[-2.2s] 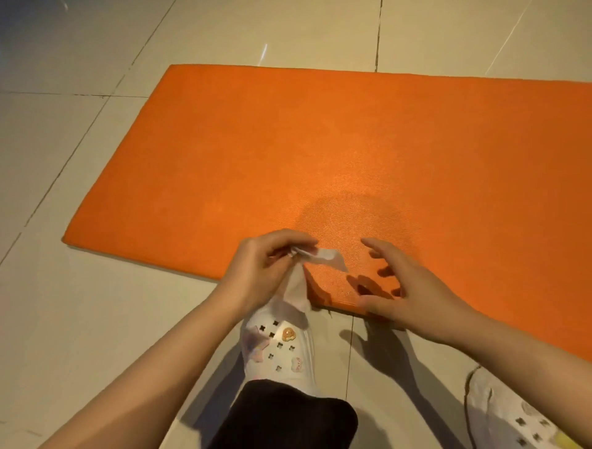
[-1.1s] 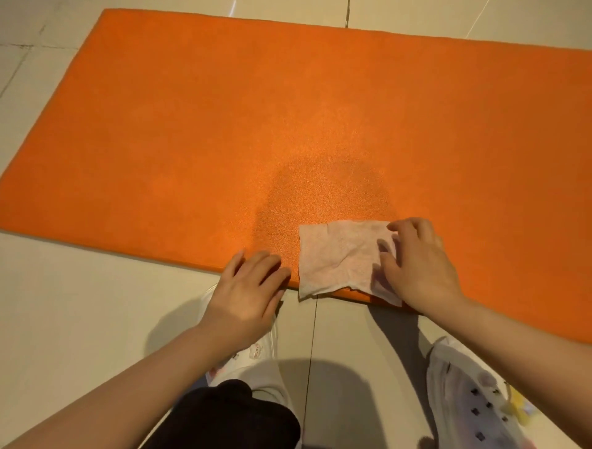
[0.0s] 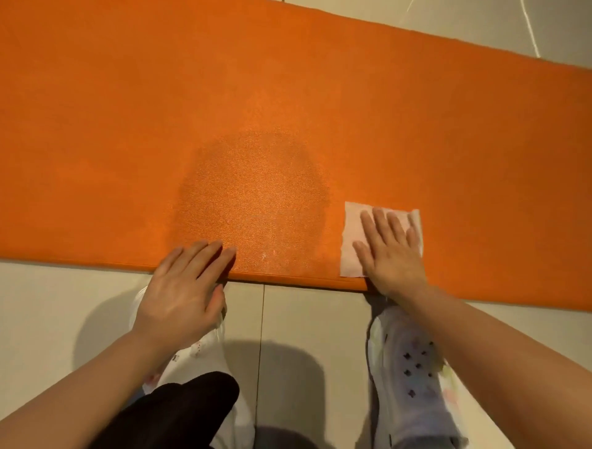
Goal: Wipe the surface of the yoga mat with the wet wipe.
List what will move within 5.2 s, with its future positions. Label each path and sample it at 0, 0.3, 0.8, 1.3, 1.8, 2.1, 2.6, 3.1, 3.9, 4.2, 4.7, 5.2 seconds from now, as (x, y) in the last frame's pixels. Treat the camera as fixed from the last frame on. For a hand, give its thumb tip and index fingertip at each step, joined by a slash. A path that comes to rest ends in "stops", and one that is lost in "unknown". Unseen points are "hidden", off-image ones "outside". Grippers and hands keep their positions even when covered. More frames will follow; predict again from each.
white wet wipe: (381, 241) (404, 258) (304, 260) (405, 256) (289, 243) (415, 238) (324, 200) (320, 176) (377, 267) (379, 267) (394, 237) (347, 197)
left hand: (218, 285)/(226, 253) (218, 287)/(225, 261) (217, 288)/(221, 267) (218, 288)/(223, 264) (217, 287)/(224, 258) (223, 292)/(225, 268) (248, 266)/(240, 218) (238, 269)/(245, 214) (239, 264)/(246, 207) (238, 265)/(240, 206) (256, 208)/(234, 184) (249, 160)/(232, 144)
right hand: (361, 239)/(370, 211) (378, 247)/(400, 227) (288, 272)/(281, 240) (388, 260)/(381, 226) (273, 247)/(269, 215) (395, 227)/(414, 212) (301, 204)/(306, 179) (292, 169)/(311, 149) (357, 267)/(383, 254) (357, 264)/(387, 249) (370, 225)/(383, 201) (313, 192)/(314, 171)

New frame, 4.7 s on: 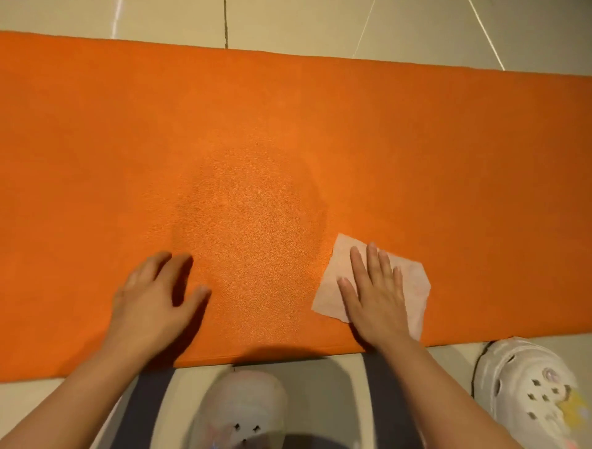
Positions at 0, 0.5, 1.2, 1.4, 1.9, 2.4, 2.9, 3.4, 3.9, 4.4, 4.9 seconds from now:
white wet wipe: (372, 287) (317, 246) (305, 186) (249, 202) (341, 180) (311, 124) (232, 144) (347, 90) (209, 82) (301, 72) (267, 65)
left hand: (210, 286)/(189, 252) (204, 222)/(185, 205) (200, 224)/(180, 206) (199, 225)/(179, 207) (200, 222)/(180, 207) (202, 221)/(181, 203) (198, 226)/(176, 208) (198, 227)/(174, 205) (198, 228)/(177, 203) stops
right hand: (344, 279)/(357, 245) (278, 247)/(278, 220) (276, 175)/(304, 154) (215, 209)/(225, 170) (313, 171)/(340, 153) (290, 122)/(305, 98) (197, 144)/(205, 110) (329, 86)/(349, 70) (191, 78)/(194, 56) (295, 65)/(303, 44) (263, 74)/(261, 78)

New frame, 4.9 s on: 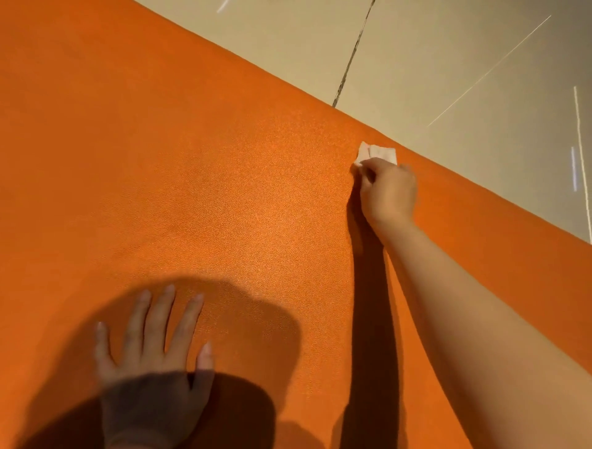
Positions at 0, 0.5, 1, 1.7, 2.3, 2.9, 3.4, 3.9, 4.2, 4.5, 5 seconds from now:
white wet wipe: (376, 157) (529, 173) (283, 306) (382, 321) (319, 170) (398, 171) (439, 194) (288, 190) (367, 232) (452, 326) (368, 337)
left hand: (202, 339)/(190, 290) (205, 342)/(193, 297) (205, 337)/(193, 294) (202, 336)/(191, 291) (199, 337)/(184, 292) (201, 335)/(188, 289) (201, 338)/(188, 288) (200, 341)/(187, 294) (201, 338)/(187, 294) (202, 335)/(192, 292) (138, 422)/(141, 353)
right hand: (366, 166)/(360, 165) (581, 167)/(552, 170) (260, 329)/(256, 305) (366, 319)/(377, 291) (306, 170)/(316, 142) (373, 162)/(391, 146) (418, 168)/(449, 164) (259, 181)/(281, 157) (329, 217)/(365, 198) (416, 298)/(453, 295) (327, 325)/(360, 292)

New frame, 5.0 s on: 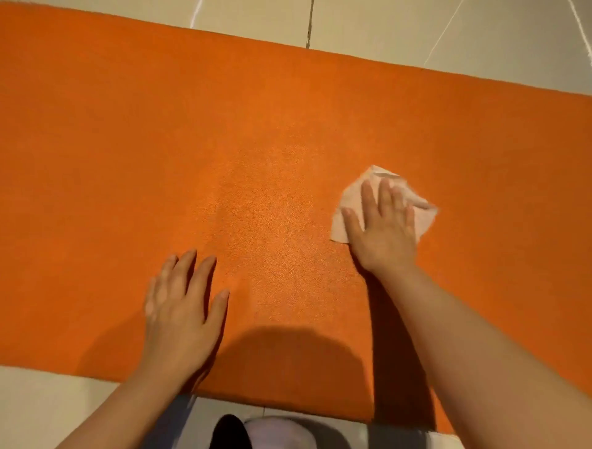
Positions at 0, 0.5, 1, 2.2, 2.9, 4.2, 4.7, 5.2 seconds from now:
white wet wipe: (382, 210) (288, 289) (484, 352) (446, 406) (276, 377) (283, 330) (382, 320) (398, 283)
left hand: (224, 290)/(212, 259) (221, 326)/(212, 279) (202, 368)/(198, 317) (213, 392)/(202, 339) (233, 364)/(235, 351) (179, 307)/(178, 269) stops
right hand: (346, 208)/(367, 181) (254, 295)/(266, 253) (448, 335)/(477, 312) (417, 426)/(424, 382) (305, 362)/(307, 345) (225, 345)/(223, 306) (345, 274)/(382, 255) (361, 266)/(397, 235)

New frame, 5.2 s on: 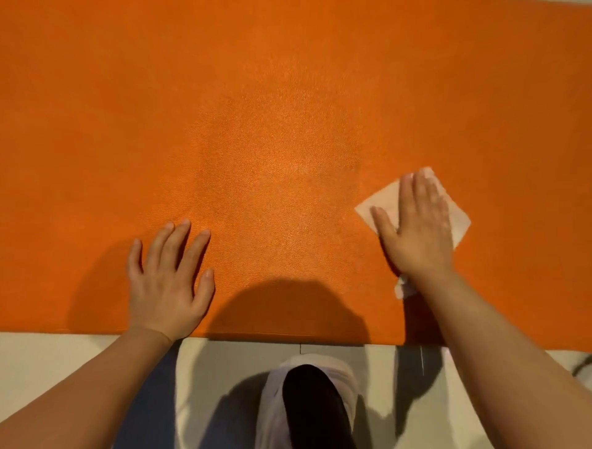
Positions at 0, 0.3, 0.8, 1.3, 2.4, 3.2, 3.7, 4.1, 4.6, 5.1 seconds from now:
white wet wipe: (414, 222) (437, 237) (375, 255) (328, 290) (341, 176) (352, 212) (346, 212) (348, 206) (418, 185) (300, 138)
left hand: (206, 265)/(199, 230) (205, 265)/(199, 229) (206, 266)/(200, 232) (207, 262)/(198, 231) (275, 219)/(252, 190) (278, 217)/(255, 192) (312, 221)/(257, 194) (308, 223)/(257, 194) (283, 214)/(257, 192) (280, 217)/(255, 193)
right hand: (378, 209)/(410, 176) (396, 213)/(415, 187) (339, 252)/(364, 214) (279, 295)/(275, 256) (300, 196)/(291, 151) (353, 213)/(340, 210) (374, 178)/(379, 169) (424, 144)/(421, 132) (380, 177)/(411, 145) (270, 158)/(267, 124)

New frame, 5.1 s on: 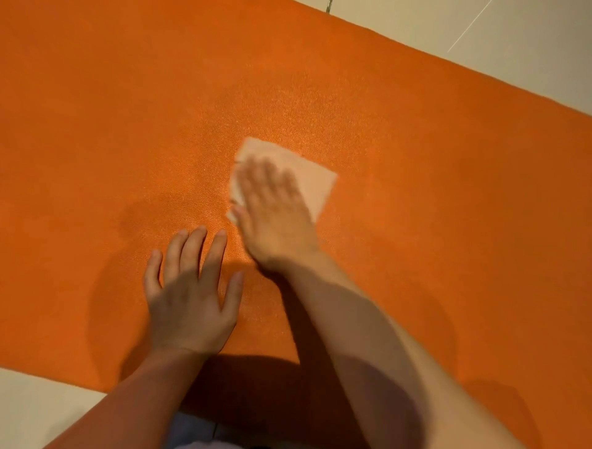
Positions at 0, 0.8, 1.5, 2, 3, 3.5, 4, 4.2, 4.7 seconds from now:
white wet wipe: (280, 185) (270, 143) (461, 182) (480, 134) (494, 118) (471, 142) (496, 164) (442, 236) (452, 188)
left hand: (234, 269)/(216, 233) (228, 269)/(210, 235) (233, 254)/(217, 239) (283, 168)/(258, 147) (280, 165)/(253, 137) (279, 165)/(252, 136) (280, 166)/(252, 140) (280, 166)/(252, 142) (283, 184)/(262, 153)
right hand: (240, 200)/(249, 161) (226, 153)/(227, 126) (440, 159)/(461, 139) (458, 102)/(483, 91) (481, 88)/(494, 74) (459, 115)/(475, 96) (473, 155)/(486, 137) (412, 228)/(419, 205) (428, 167)/(447, 146)

